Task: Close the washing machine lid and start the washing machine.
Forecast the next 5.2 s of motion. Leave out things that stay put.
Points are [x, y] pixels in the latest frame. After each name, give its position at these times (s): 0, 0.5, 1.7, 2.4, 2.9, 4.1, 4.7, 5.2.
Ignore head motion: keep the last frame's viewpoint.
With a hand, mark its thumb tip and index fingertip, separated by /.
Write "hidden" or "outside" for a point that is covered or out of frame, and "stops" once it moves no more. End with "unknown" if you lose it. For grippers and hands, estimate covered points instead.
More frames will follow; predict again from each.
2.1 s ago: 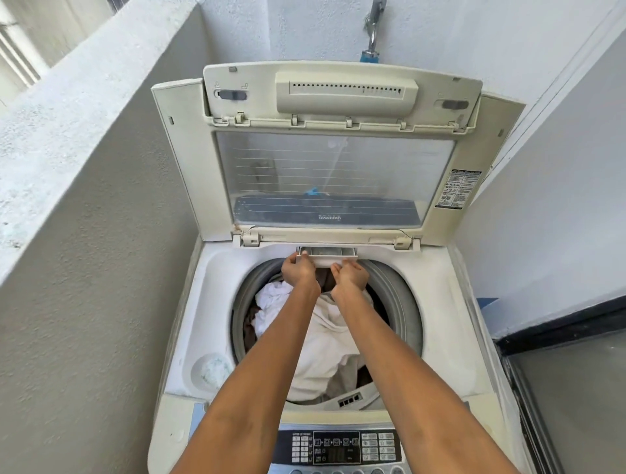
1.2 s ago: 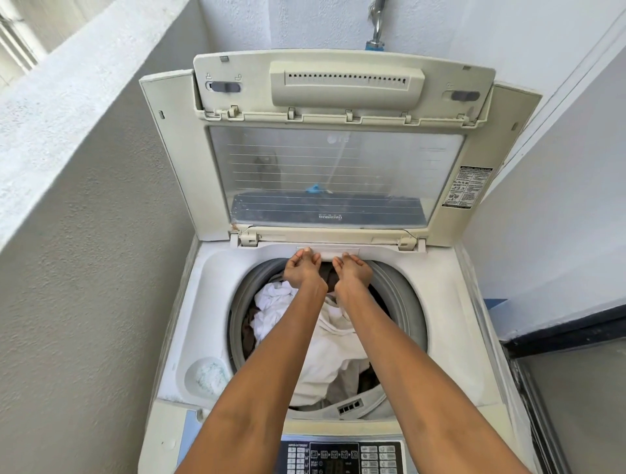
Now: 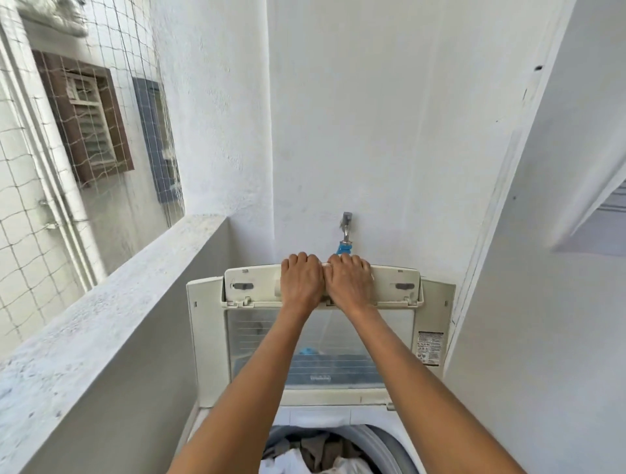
washing machine lid with clear window: [322, 334] [324, 383] outside outside stops
left hand: [316, 261]/[312, 265] [327, 321]/[307, 338] outside outside outside outside outside outside
right hand: [329, 262]/[333, 263] [335, 349]/[346, 354] outside outside outside outside outside outside

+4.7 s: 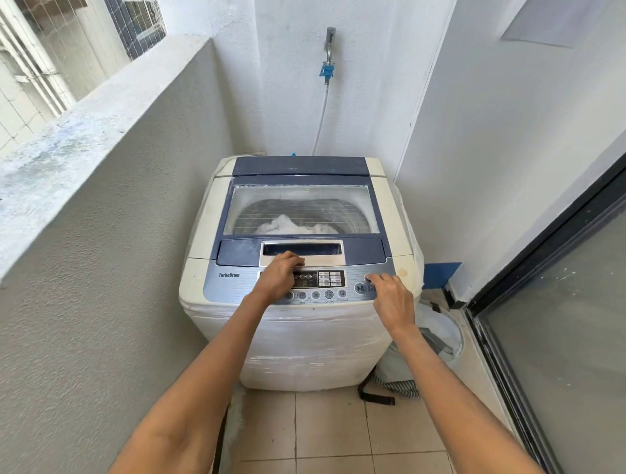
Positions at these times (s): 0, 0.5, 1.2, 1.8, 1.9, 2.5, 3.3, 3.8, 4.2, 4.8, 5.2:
left hand: [283, 269]/[300, 260] [303, 263]/[310, 263] [301, 250]/[313, 262] [299, 249]/[311, 260] [300, 252]/[312, 261] [296, 257]/[308, 264] [294, 254]/[308, 265] [271, 237]/[297, 254] [276, 239]/[300, 253] [280, 237]/[303, 253] [281, 236]/[304, 254]
right hand: [386, 292]/[373, 281] [387, 294]/[368, 275] [380, 291]/[363, 286] [377, 298]/[363, 289] [376, 299]/[362, 288] [374, 300]/[363, 290] [368, 280]/[353, 274] [313, 243]/[298, 246] [320, 246]/[302, 255] stops

